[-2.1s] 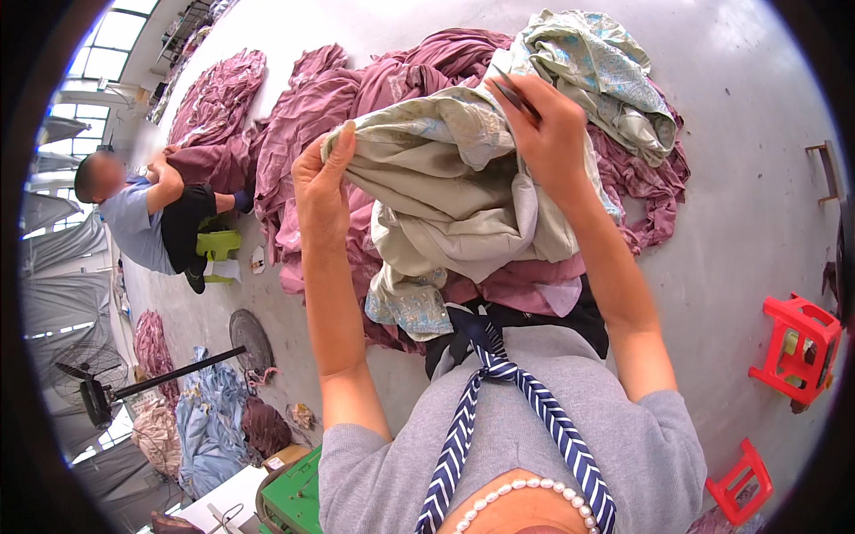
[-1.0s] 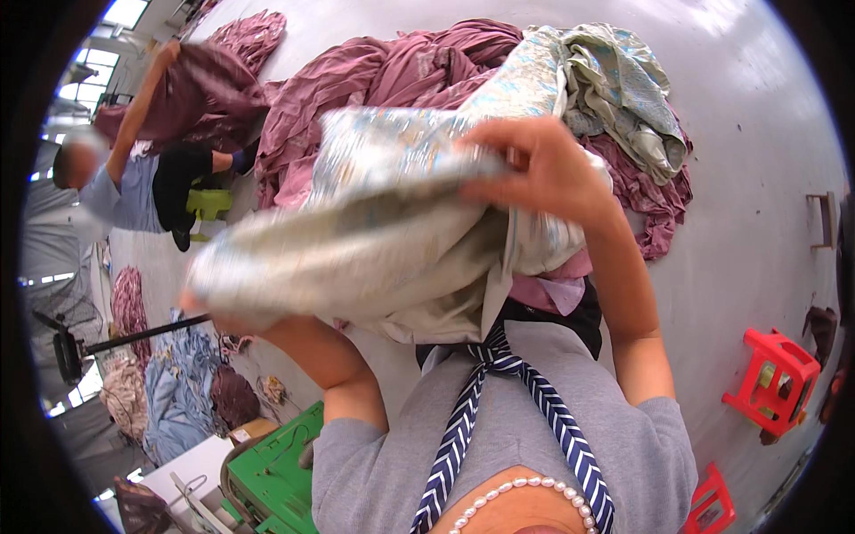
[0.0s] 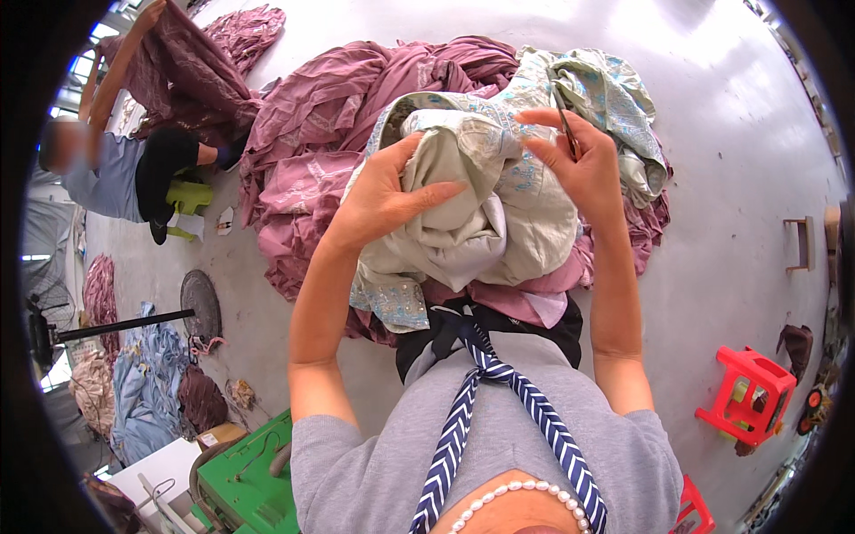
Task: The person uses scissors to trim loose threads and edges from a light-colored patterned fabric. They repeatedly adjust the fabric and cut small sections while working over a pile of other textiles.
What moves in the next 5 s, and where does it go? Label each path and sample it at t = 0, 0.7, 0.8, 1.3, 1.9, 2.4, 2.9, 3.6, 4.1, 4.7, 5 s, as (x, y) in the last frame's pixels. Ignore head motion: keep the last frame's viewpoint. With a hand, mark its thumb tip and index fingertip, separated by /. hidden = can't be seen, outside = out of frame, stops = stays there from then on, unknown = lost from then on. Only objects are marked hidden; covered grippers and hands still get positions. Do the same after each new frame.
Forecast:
pale green fabric with blue embroidery: (494, 180) (501, 187) (495, 182) (485, 185) (464, 172) (463, 198) (468, 193) (452, 193) (446, 196) (448, 192) (437, 189)
small thread snips (scissors): (566, 129) (596, 143) (593, 143) (581, 143) (614, 120) (563, 201) (571, 184) (533, 146) (495, 165) (493, 179) (472, 175)
left hand: (459, 191)/(453, 145) (484, 176)/(481, 165) (491, 142)/(483, 140) (400, 150)/(383, 156) (319, 194)/(329, 173) (350, 259)/(328, 241) (388, 204)/(386, 206) (369, 174)/(372, 184) (329, 175)/(342, 177) (317, 174)/(326, 173) (451, 240)/(391, 194)
right hand: (526, 142)/(530, 121) (562, 146)/(563, 133) (535, 180)/(539, 175) (556, 141)/(550, 145) (582, 119)/(575, 125) (542, 207)/(537, 206) (537, 191)/(534, 195) (496, 172)/(488, 134) (461, 195)/(442, 161) (457, 196)/(461, 188) (443, 182)/(451, 186)

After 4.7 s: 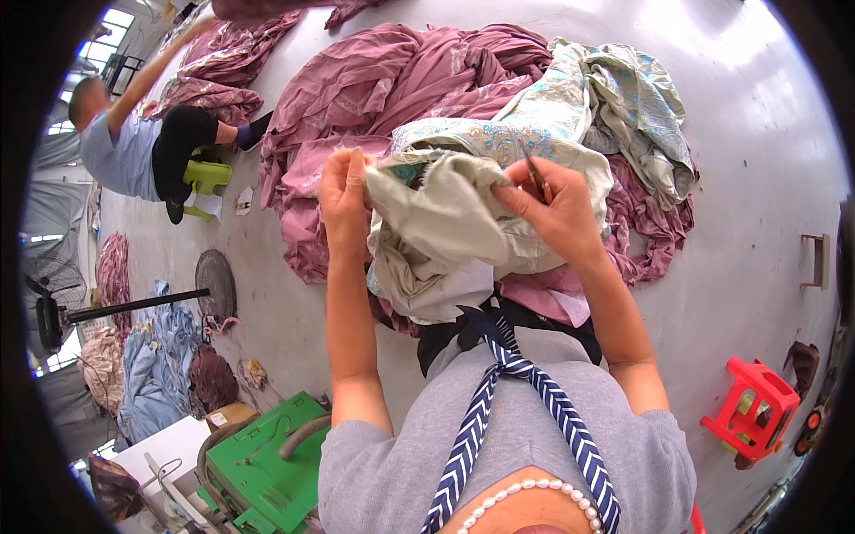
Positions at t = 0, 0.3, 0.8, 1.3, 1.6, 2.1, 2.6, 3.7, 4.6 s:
small thread snips (scissors): (536, 178) (516, 172) (559, 150) (558, 200) (589, 181) (586, 159) (579, 143) (565, 125) (522, 189)
left hand: (350, 160)/(358, 159) (492, 239)/(434, 188) (438, 229)/(425, 176) (496, 265)/(497, 232) (402, 223)/(389, 194) (407, 197)/(402, 196) (430, 176)/(426, 172) (475, 169)/(465, 166) (466, 166)/(458, 163)
right hand: (498, 192)/(502, 184) (486, 177)/(493, 181) (525, 153)/(533, 156) (537, 194)/(541, 178) (556, 180)/(556, 170) (565, 163)/(564, 158) (564, 152)/(565, 150) (555, 139)/(557, 132) (532, 189)/(514, 164)

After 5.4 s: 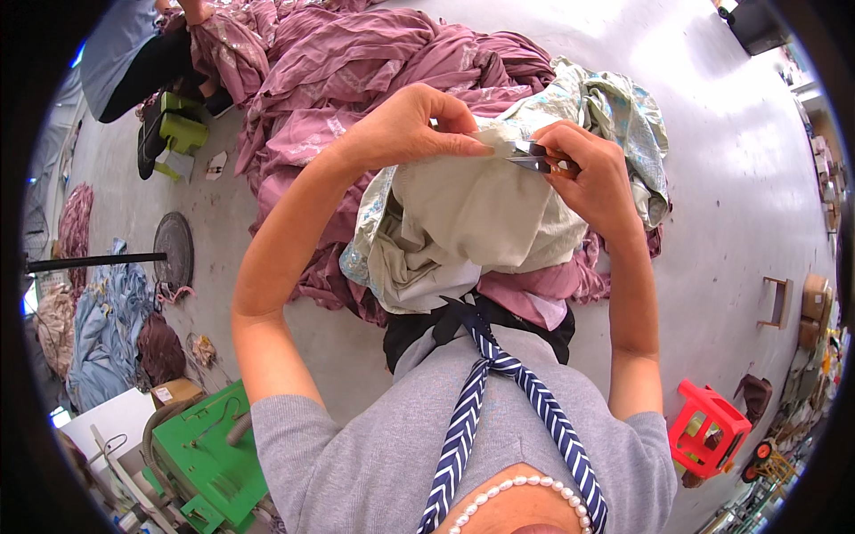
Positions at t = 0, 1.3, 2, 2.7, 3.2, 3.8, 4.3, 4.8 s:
pale green fabric with blue embroidery: (492, 187) (477, 187) (455, 196) (476, 186) (483, 185) (491, 185) (508, 186) (514, 190)
small thread snips (scissors): (534, 158) (543, 154) (494, 142) (501, 231) (525, 164) (557, 150) (548, 160) (530, 149)
left hand: (480, 149)/(467, 150) (425, 133)/(423, 145) (423, 168)/(425, 162) (414, 187)/(409, 175) (418, 188)/(413, 176) (456, 179)/(449, 171) (479, 179)/(474, 169) (497, 176)/(487, 158)
right hand: (546, 166)/(547, 149) (540, 164)/(542, 146) (507, 154)/(510, 133) (518, 229)/(515, 212) (520, 177)/(540, 166) (539, 164)/(554, 142) (539, 182)/(540, 147) (525, 168)/(531, 148)

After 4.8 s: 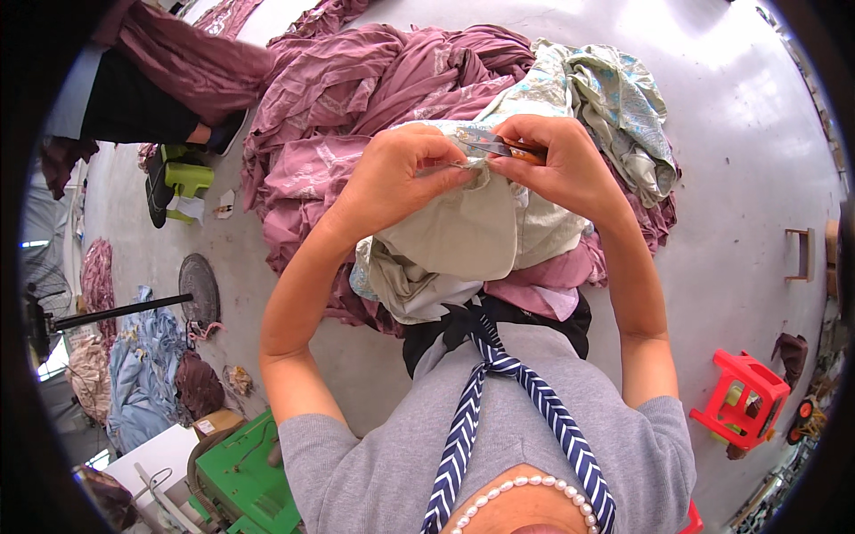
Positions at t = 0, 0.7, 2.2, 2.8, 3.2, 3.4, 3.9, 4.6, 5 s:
pale green fabric with blue embroidery: (492, 190) (484, 187) (547, 162) (565, 142) (507, 148) (506, 149) (519, 138) (567, 140) (559, 143)
small thread snips (scissors): (501, 146) (501, 132) (578, 183) (644, 183) (627, 150) (618, 133) (579, 118) (585, 133) (633, 186)
left hand: (470, 180)/(459, 163) (448, 163)/(442, 158) (433, 175)/(425, 166) (419, 221)/(410, 211) (407, 206)/(395, 200) (357, 156)/(356, 171) (415, 109)/(412, 112) (575, 123)/(581, 118) (563, 121)/(572, 119)
right hand: (498, 166)/(502, 144) (494, 147)/(499, 141) (568, 179)/(561, 176) (634, 177)/(627, 181) (620, 136)/(616, 140) (602, 124)/(608, 126) (585, 122)/(585, 116) (590, 142)/(595, 129) (628, 176)/(618, 177)

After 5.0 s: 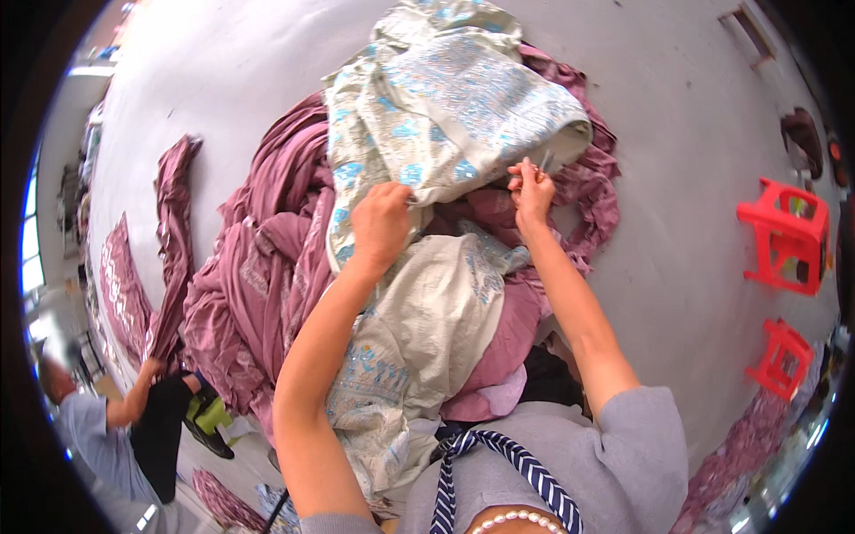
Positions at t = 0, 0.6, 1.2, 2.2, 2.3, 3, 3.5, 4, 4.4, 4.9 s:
pale green fabric with blue embroidery: (421, 220) (431, 203) (410, 212) (416, 216) (417, 216) (412, 219) (410, 213) (417, 227) (422, 234) (423, 212)
small thread snips (scissors): (537, 168) (552, 143) (571, 96) (540, 122) (536, 130) (534, 129) (571, 132) (590, 141) (479, 174) (526, 144)
left hand: (401, 205)/(406, 193) (388, 167)/(389, 156) (398, 137)/(395, 116) (376, 104)/(373, 100) (376, 104)/(373, 100) (387, 106)/(380, 99) (397, 163)/(386, 145) (415, 184)/(414, 176) (429, 200)/(427, 194) (432, 125)/(436, 117)
right hand: (523, 163)/(514, 173) (535, 140)/(536, 144) (546, 94)/(553, 98) (525, 117)/(540, 112) (523, 125)/(536, 118) (512, 133)/(523, 141) (555, 129)/(559, 134) (569, 136)/(571, 139) (462, 175)/(462, 188) (501, 156)/(504, 161)

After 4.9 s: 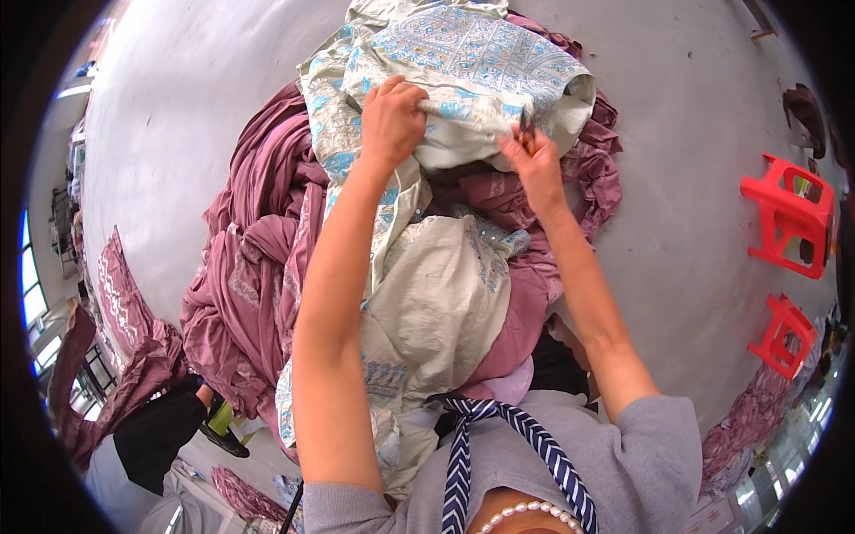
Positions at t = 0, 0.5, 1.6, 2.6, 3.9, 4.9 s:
pale green fabric with blue embroidery: (414, 200) (405, 202) (402, 214) (436, 190) (435, 185) (438, 167)
small thread snips (scissors): (525, 123) (516, 98) (555, 95) (479, 194) (462, 241) (564, 165)
left hand: (419, 104)/(424, 95) (399, 50)/(400, 55) (397, 70)/(390, 73) (343, 104)/(339, 104) (306, 152)/(302, 156) (459, 148)/(466, 169)
right hand: (497, 137)/(501, 142) (493, 101)/(484, 103) (531, 100)/(525, 100) (476, 199)/(477, 186) (459, 251)/(460, 239) (536, 151)/(538, 160)

